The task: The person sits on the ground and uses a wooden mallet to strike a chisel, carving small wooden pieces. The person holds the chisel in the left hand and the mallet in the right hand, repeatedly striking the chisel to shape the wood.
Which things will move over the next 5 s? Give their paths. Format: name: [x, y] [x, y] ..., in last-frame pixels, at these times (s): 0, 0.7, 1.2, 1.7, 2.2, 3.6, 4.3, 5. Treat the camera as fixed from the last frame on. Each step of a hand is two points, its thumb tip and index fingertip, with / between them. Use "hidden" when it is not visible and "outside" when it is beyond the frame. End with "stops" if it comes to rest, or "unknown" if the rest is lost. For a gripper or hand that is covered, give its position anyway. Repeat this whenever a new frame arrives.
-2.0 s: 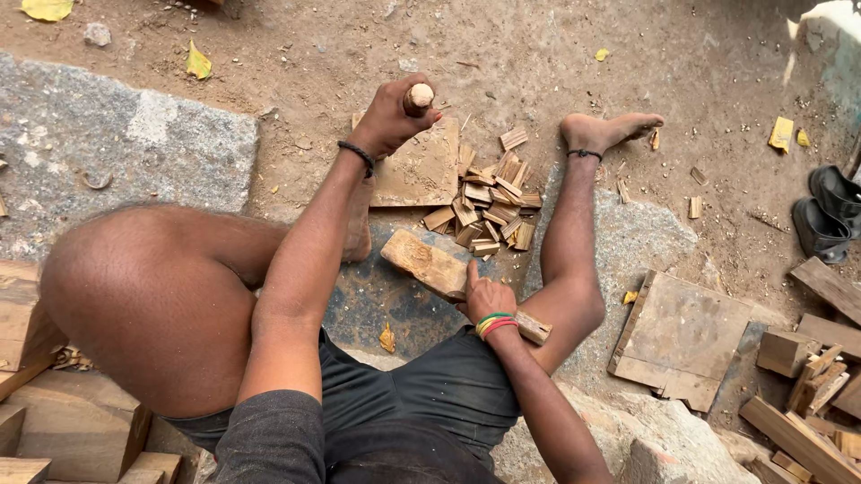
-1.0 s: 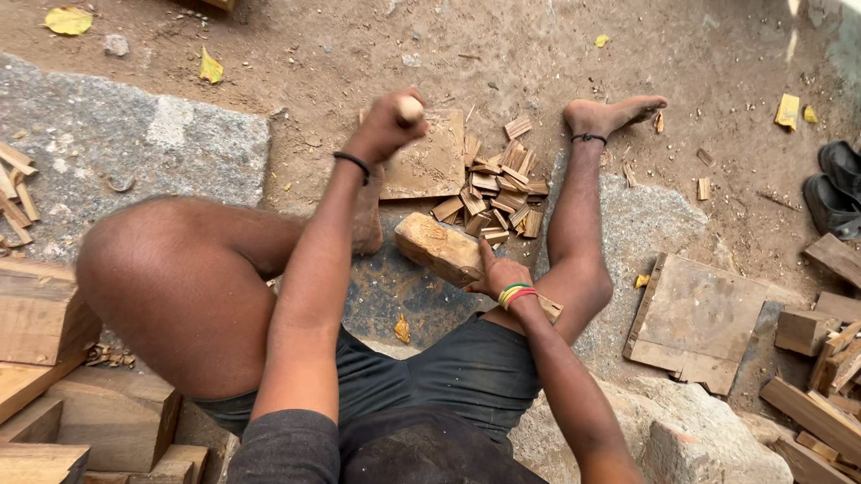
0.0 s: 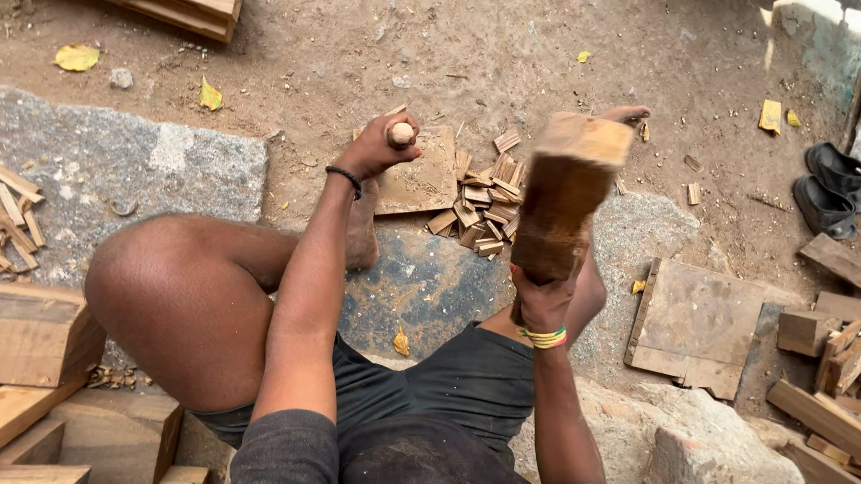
wooden mallet: [560, 208] [594, 149] [475, 141] [461, 141] [442, 138] [455, 101] [418, 113] [419, 144]
wooden-handled chisel: [400, 136] [410, 136] [401, 134] hidden hidden [399, 139] [390, 148] [381, 157]
left hand: [421, 153]/[414, 139] [430, 153]/[421, 139] [426, 154]/[420, 135] [423, 153]/[422, 139] [421, 154]/[422, 134] [415, 150]/[409, 139] [408, 153]/[407, 142] [400, 156]/[393, 138]
right hand: [510, 265]/[553, 241] [525, 211]/[619, 186] [491, 208]/[546, 150] [489, 201]/[532, 140] [477, 197]/[508, 133] [484, 181]/[530, 107] [464, 188]/[489, 118] [450, 206]/[478, 140]

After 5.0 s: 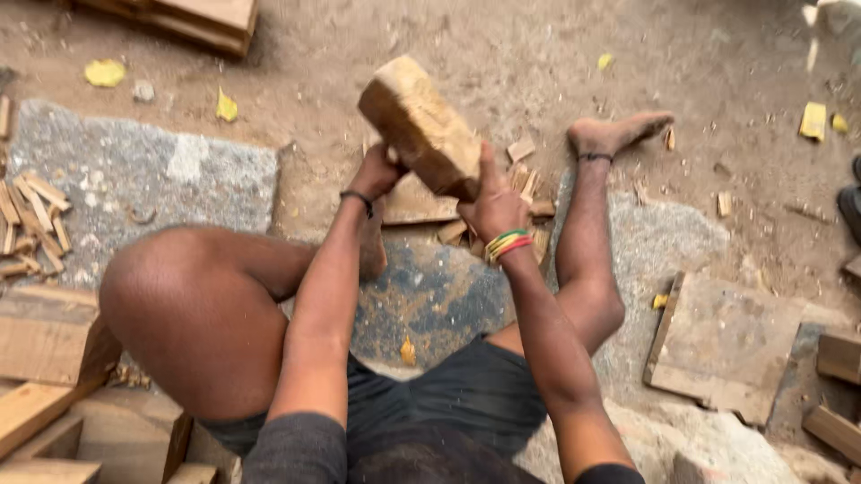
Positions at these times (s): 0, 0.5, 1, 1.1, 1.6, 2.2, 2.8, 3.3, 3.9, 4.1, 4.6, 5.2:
wooden mallet: [430, 141] [539, 209] [532, 207] [529, 204] [519, 206] [511, 204] [511, 197] [534, 179] [539, 148] [558, 145] [452, 139] [434, 141]
wooden-handled chisel: [396, 155] [407, 110] [411, 122] [417, 125] [415, 123] [448, 151] [411, 129] [418, 152] [418, 142] [409, 131] hidden hidden
left hand: [414, 153]/[408, 135] [433, 118]/[421, 111] [433, 132]/[422, 125] [436, 134]/[425, 127] [438, 132]/[427, 125] [457, 152]/[448, 145] [435, 144]/[424, 131] [436, 168]/[426, 155] [435, 156]/[425, 145] [432, 147]/[423, 136] [428, 147]/[425, 133] [418, 153]/[418, 133]
right hand: [463, 203]/[490, 136] [504, 253]/[522, 236] [499, 254]/[513, 246] [497, 254]/[512, 246] [491, 255]/[509, 244] [486, 254]/[504, 241] [485, 250]/[506, 236] [494, 243]/[508, 233] [502, 226]/[569, 180] [507, 223]/[569, 176] [507, 198]/[542, 128] [488, 188]/[510, 119]

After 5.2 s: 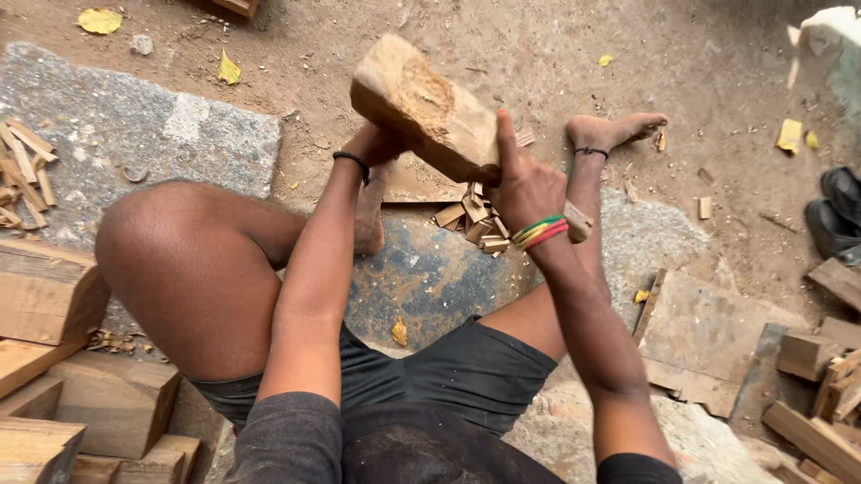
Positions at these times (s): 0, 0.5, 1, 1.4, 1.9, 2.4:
wooden mallet: [441, 124] [507, 161] [571, 180] [571, 170] [547, 158] [567, 117]
wooden-handled chisel: hidden [395, 131] [408, 105] [394, 96] [405, 117] [396, 123]
left hand: [416, 139]/[417, 119] [422, 148]/[409, 139] [436, 128]/[421, 114] [426, 119]/[410, 110] [432, 136]/[422, 125] [421, 144]/[411, 129]
right hand: [490, 175]/[519, 107] [499, 228]/[546, 181] [526, 238]/[581, 206] [524, 232]/[574, 204] [504, 226]/[525, 211] [520, 190]/[604, 146]

